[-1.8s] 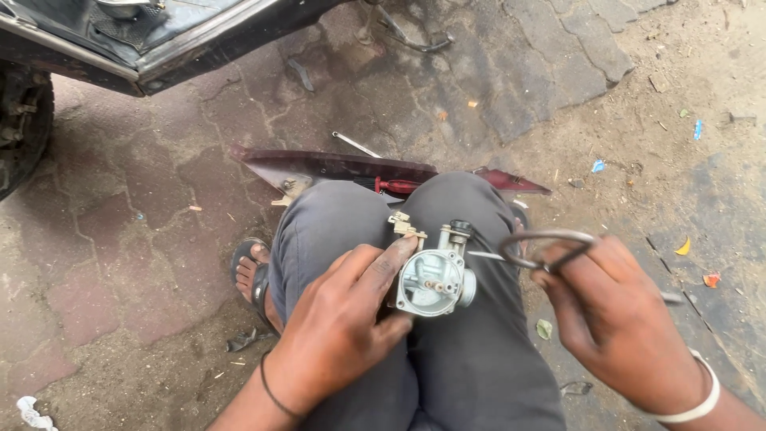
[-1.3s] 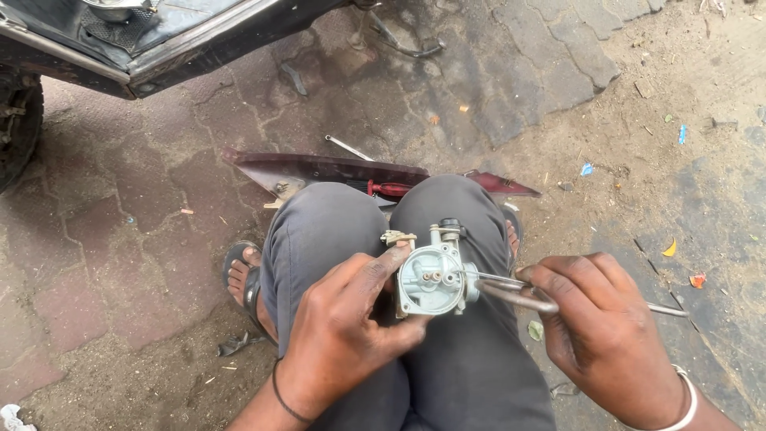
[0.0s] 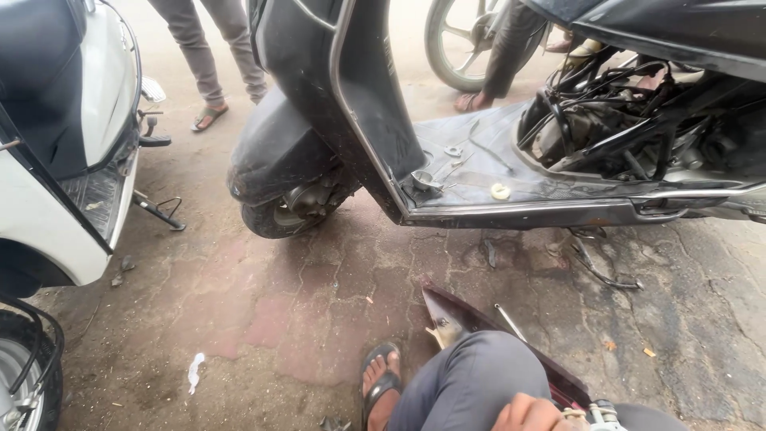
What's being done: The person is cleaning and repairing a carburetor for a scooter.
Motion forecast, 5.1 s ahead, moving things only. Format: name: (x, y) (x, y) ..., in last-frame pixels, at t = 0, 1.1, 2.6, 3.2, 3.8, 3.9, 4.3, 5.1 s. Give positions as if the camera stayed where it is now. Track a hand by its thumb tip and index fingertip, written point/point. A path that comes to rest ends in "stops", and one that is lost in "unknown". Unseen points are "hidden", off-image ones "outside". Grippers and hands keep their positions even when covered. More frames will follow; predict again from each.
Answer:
silver metal carburetor body: (598, 420) outside stops
left hand: (568, 430)/(558, 430) outside/(576, 410) outside outside/(571, 428) outside/(573, 423) stops
right hand: (530, 414)/(535, 419) outside outside outside outside outside outside outside

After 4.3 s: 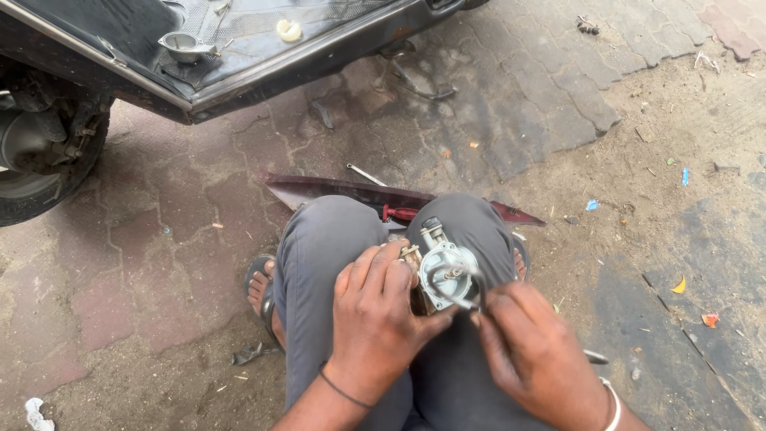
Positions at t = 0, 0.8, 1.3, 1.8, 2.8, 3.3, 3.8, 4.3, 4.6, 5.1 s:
silver metal carburetor body: (445, 271) (444, 271) (443, 269) (437, 268) (398, 291) (367, 294) (353, 274) (378, 303) (378, 290) (381, 287)
looped dark tube with thin metal nozzle: (467, 296) (474, 308) (500, 282) (499, 282) (535, 308) (499, 320) (472, 297) (472, 283) (455, 245) (442, 226)
left hand: (449, 310)/(411, 262) (447, 313)/(411, 267) (449, 311)/(408, 277) (444, 308)/(406, 278) (379, 320)/(360, 266) (339, 306)/(331, 272) (353, 199)/(342, 282) (396, 258)/(338, 267) (392, 247)/(326, 218) (360, 269)/(368, 239)
right hand: (479, 321)/(484, 305) (491, 326)/(496, 310) (508, 316)/(515, 299) (511, 308)/(515, 295) (526, 341)/(524, 329) (513, 344)/(510, 321) (488, 311)/(476, 290) (481, 311)/(477, 288) (458, 285)/(457, 270) (420, 281)/(419, 258)

